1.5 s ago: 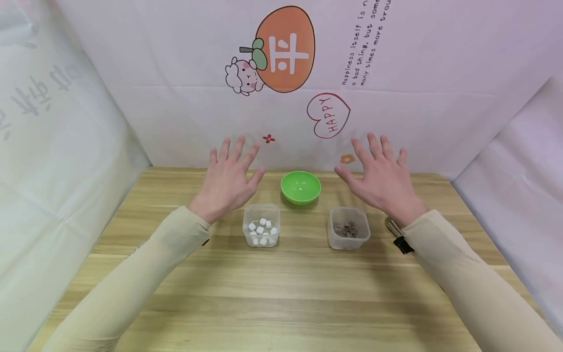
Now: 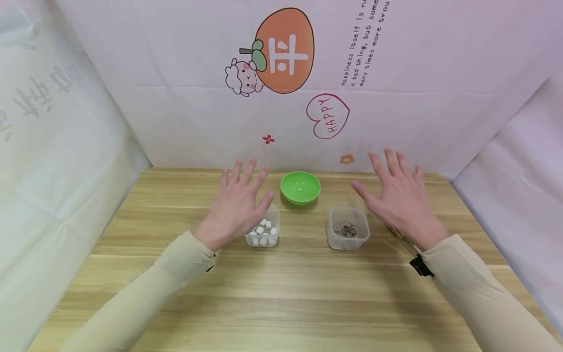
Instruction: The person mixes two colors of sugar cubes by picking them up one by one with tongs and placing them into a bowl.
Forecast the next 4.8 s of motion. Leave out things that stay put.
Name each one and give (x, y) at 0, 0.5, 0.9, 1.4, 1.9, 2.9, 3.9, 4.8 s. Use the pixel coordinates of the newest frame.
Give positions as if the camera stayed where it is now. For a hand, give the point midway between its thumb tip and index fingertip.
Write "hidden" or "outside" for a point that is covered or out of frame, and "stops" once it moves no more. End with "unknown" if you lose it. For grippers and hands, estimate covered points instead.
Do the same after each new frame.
metal tongs with dark grips: (405, 242) (405, 242) (405, 242) (405, 242) (405, 242) (405, 242) (405, 242) (429, 258)
left hand: (276, 180) (289, 189) (293, 193) (300, 196) (312, 199) (330, 215) (341, 224) (347, 231)
right hand: (368, 168) (374, 174) (379, 179) (382, 182) (388, 188) (405, 207) (419, 227) (432, 255)

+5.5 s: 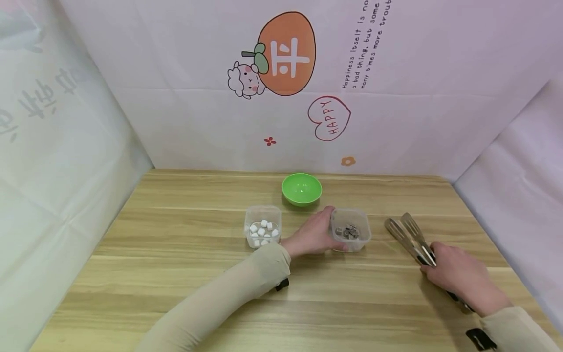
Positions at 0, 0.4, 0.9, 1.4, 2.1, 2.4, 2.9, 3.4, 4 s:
metal tongs with dark grips: (429, 258) (429, 259) (429, 259) (430, 259) (430, 260) (430, 259) (435, 238) (434, 226) (436, 219)
right hand: (433, 263) (437, 268) (439, 272) (439, 274) (441, 276) (443, 272) (455, 244) (446, 221) (450, 205)

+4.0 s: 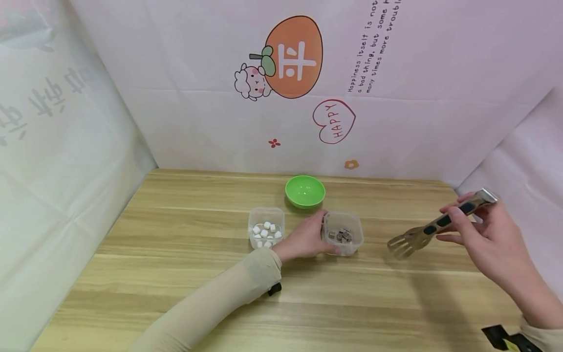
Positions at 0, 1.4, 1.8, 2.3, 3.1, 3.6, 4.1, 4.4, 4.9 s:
metal tongs with dark grips: (442, 223) (442, 218) (429, 216) (417, 214) (405, 201) (390, 200) (372, 203) (367, 206) (363, 207)
right hand: (455, 210) (436, 217) (424, 215) (412, 213) (404, 202) (388, 202) (373, 204) (370, 206) (365, 207)

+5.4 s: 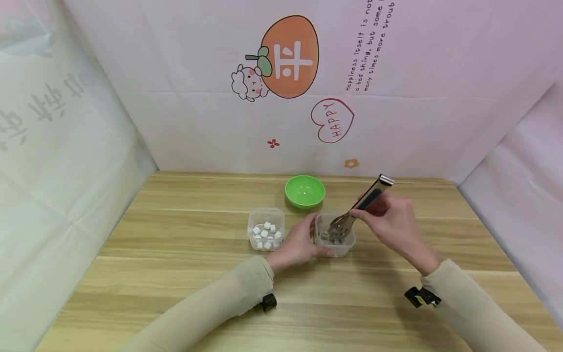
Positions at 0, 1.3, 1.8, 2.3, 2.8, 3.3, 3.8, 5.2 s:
metal tongs with dark grips: (358, 208) (362, 206) (361, 205) (367, 197) (368, 179) (349, 169) (334, 165) (368, 183)
brown sugar cube: hidden hidden hidden hidden (332, 208) (317, 196) (307, 192) (302, 195)
right hand: (361, 208) (363, 205) (363, 205) (370, 196) (370, 177) (351, 166) (336, 163) (369, 182)

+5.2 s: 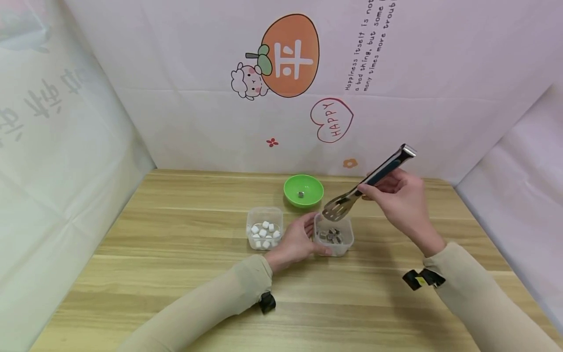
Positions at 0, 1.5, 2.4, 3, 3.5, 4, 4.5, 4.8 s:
metal tongs with dark grips: (367, 183) (346, 202) (356, 200) (364, 197) (368, 176) (348, 163) (339, 163) (338, 164)
brown sugar cube: hidden hidden hidden hidden (331, 206) (317, 193) (310, 192) (297, 199)
right hand: (369, 182) (349, 204) (359, 202) (364, 198) (369, 175) (351, 160) (342, 160) (342, 161)

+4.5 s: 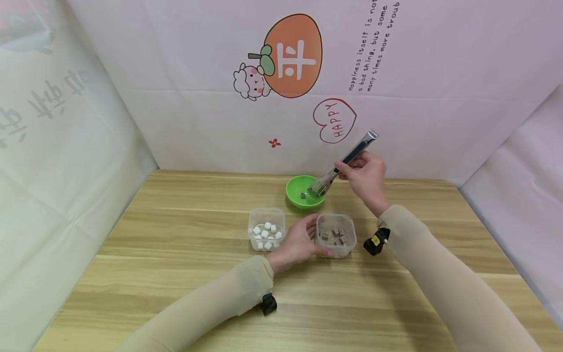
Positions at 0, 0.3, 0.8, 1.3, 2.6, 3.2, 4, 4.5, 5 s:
metal tongs with dark grips: (342, 164) (341, 165) (355, 166) (368, 178) (349, 203) (350, 202) (367, 186) (367, 168) (352, 164)
brown sugar cube: (312, 193) (300, 200) stops
brown sugar cube: hidden hidden hidden hidden hidden hidden (334, 219) (333, 203) (321, 195)
right hand: (345, 161) (345, 161) (358, 163) (371, 174) (352, 203) (354, 202) (372, 184) (371, 165) (356, 158)

